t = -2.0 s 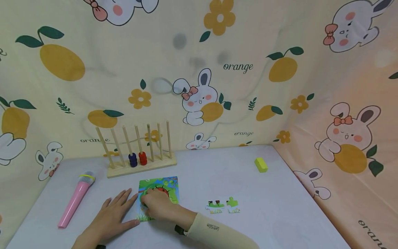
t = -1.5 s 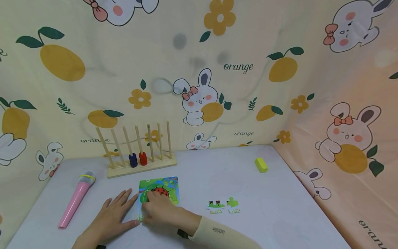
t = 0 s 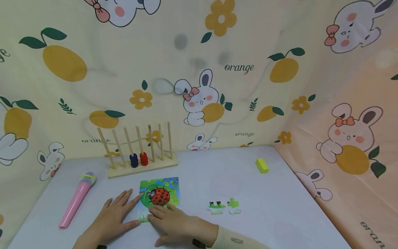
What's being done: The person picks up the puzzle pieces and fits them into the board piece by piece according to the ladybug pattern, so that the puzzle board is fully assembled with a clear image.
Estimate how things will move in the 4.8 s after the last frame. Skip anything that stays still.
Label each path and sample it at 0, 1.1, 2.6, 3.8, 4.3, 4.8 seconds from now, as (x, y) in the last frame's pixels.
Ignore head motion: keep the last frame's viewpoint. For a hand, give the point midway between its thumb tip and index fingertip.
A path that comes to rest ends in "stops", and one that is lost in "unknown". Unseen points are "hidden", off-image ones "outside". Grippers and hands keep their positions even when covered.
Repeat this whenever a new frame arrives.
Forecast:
right hand: (155, 230) (210, 208) (214, 210) stops

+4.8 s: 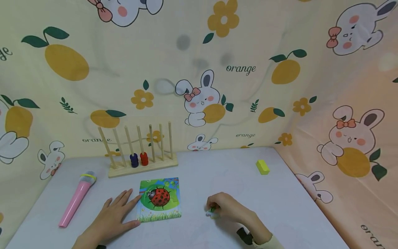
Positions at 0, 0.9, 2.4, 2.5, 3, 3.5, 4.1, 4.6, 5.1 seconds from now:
puzzle piece with ladybug legs: (211, 210) (174, 200) (155, 203) (155, 202) (155, 204) (156, 205) (154, 211) hidden hidden
right hand: (213, 212) (175, 205) (158, 210) (158, 210) (159, 212) (158, 212) (157, 214) (152, 226) (153, 226)

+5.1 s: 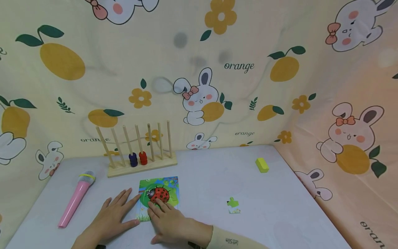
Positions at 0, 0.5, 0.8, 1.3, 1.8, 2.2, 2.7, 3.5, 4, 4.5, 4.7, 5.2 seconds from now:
right hand: (152, 225) (153, 226) (153, 226) (156, 223) (154, 224) (156, 223) (166, 229) (172, 224) (225, 204) (234, 205) stops

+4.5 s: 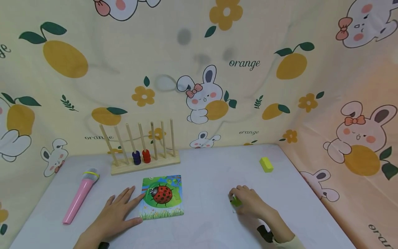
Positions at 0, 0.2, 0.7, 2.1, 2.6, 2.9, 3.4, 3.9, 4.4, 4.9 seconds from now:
light green corner puzzle piece: (236, 203) (236, 202) (237, 203) (174, 201) (173, 203) (173, 204) (174, 205) (174, 206) (173, 207) (174, 209)
right hand: (238, 205) (239, 207) (238, 207) (178, 201) (175, 203) (176, 203) (177, 203) (176, 203) (175, 206) (176, 207)

